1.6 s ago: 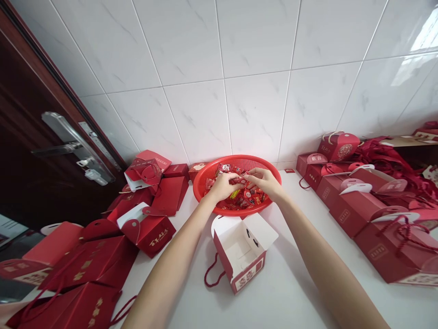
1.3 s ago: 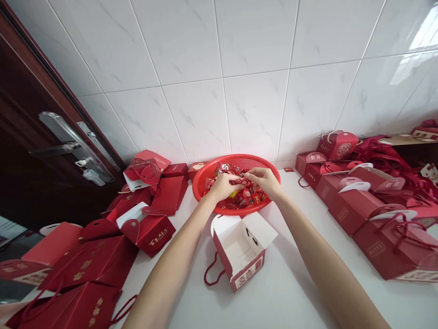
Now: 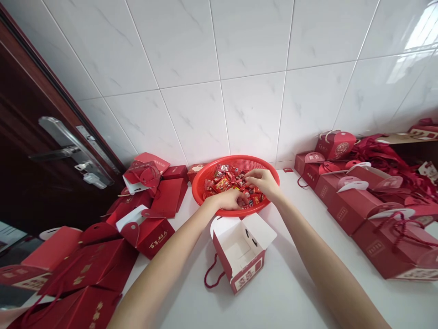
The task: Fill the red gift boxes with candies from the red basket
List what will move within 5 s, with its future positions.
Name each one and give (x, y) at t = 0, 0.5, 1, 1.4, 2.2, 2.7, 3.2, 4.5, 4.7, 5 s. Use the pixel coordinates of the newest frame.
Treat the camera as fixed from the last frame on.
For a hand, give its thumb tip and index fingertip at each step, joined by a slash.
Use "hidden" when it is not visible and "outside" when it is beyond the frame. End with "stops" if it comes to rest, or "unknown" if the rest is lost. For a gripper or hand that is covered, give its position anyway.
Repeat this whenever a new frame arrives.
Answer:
handful of red wrapped candies: (247, 178) (246, 175) (250, 173) (255, 172) (258, 171) (259, 169) stops
left hand: (240, 210)/(247, 210) (248, 177)/(237, 181) (247, 178)/(241, 188) (243, 203)/(243, 198) (245, 168)/(245, 171) (250, 170)/(251, 167) (235, 196)/(243, 194) (257, 176)/(251, 182) (257, 180)/(251, 186) (252, 209)/(258, 204)
right hand: (246, 179)/(244, 179) (241, 172)/(241, 175) (242, 174)/(246, 174) (246, 167)/(260, 176) (250, 171)/(254, 168) (251, 163)/(256, 169) (258, 161)/(260, 164) (249, 169)/(256, 168) (247, 171)/(253, 169) (252, 167)/(257, 165)

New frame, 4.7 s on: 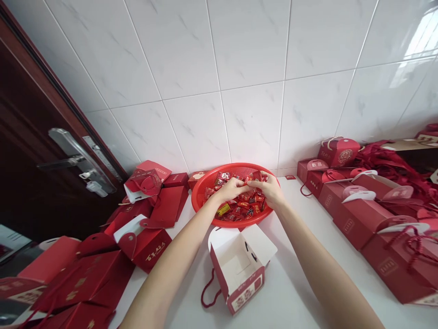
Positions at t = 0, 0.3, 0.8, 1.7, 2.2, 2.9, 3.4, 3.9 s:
handful of red wrapped candies: (260, 180) (262, 178) (263, 178) (268, 184) stops
left hand: (257, 189)/(252, 195) (253, 219)/(259, 214) (239, 198)/(239, 198) (245, 192)/(249, 187) (251, 211)/(257, 203) (246, 212)/(254, 201) (248, 211)/(254, 207) (238, 178)/(236, 182)
right hand: (247, 180)/(253, 178) (252, 176)/(257, 173) (252, 176)/(256, 173) (260, 170)/(267, 172) (261, 170)/(268, 170) (262, 175)/(267, 169) stops

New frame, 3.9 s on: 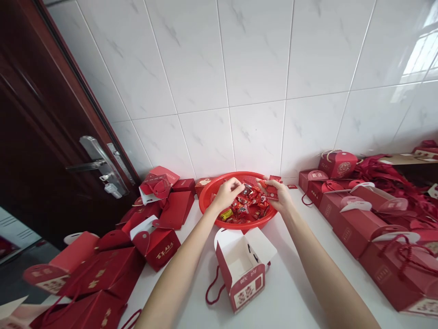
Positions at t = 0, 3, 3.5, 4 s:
handful of red wrapped candies: (271, 190) (242, 229) (246, 214) (241, 223)
right hand: (264, 182)/(269, 178) (245, 239)/(231, 238) (239, 221)/(238, 221) (229, 233)/(241, 232)

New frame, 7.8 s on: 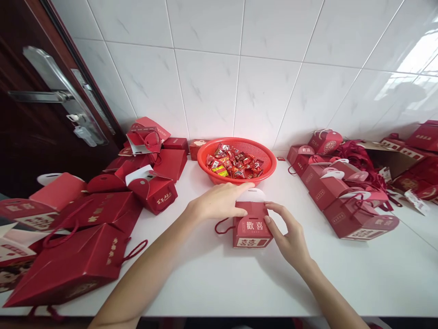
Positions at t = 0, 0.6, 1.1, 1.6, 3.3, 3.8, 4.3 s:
red gift box with printed label and cord handles: (252, 224) (252, 225) (254, 225) (263, 218) (407, 229) hidden hidden
dark red gift box with gold lettering: (155, 191) (155, 191) (155, 191) (155, 191) (155, 191) (155, 191) (168, 197)
left hand: (246, 211)/(255, 186) (251, 227)/(251, 212) (254, 227)/(251, 214) (269, 191)/(274, 177) (348, 328)/outside (213, 196)/(221, 195) (165, 172)/(170, 179)
right hand: (268, 216)/(264, 207) (265, 217)/(260, 217) (290, 197)/(292, 201) (268, 206)/(270, 197) (395, 191)/(404, 194) unknown

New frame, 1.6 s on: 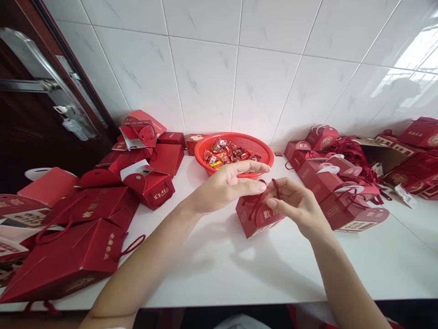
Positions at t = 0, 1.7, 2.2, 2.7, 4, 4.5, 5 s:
red gift box with printed label and cord handles: (260, 212) (392, 219) hidden hidden hidden (372, 209) (372, 209)
dark red gift box with gold lettering: (151, 187) (151, 187) (151, 187) (164, 192) (240, 218) (243, 218) (238, 206)
left hand: (267, 185)/(271, 171) (339, 312)/(348, 316) (211, 191)/(219, 189) (161, 167)/(166, 174) (224, 225)/(238, 192) (227, 226)/(233, 202) (233, 209)/(234, 188)
right hand: (266, 200)/(268, 191) (385, 185)/(394, 188) unknown

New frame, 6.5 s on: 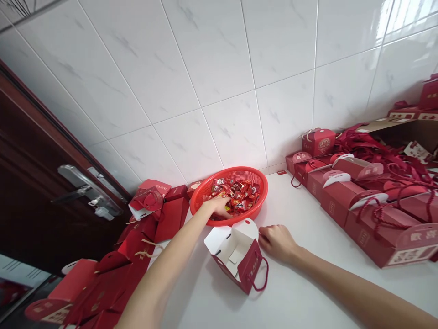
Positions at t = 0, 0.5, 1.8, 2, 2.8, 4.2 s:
small bunch of red wrapped candies: hidden hidden (236, 185) (236, 182) (248, 178) (247, 180)
left hand: (232, 221)/(231, 201) (233, 198)/(231, 201) (235, 189)/(238, 183) (237, 185)/(236, 178) (238, 206)/(233, 209) (234, 191)/(236, 185)
right hand: (263, 234)/(267, 245) (263, 234)/(267, 244) (253, 195)/(264, 207) (240, 184)/(242, 181) (246, 172)/(250, 175) (243, 173)/(244, 175)

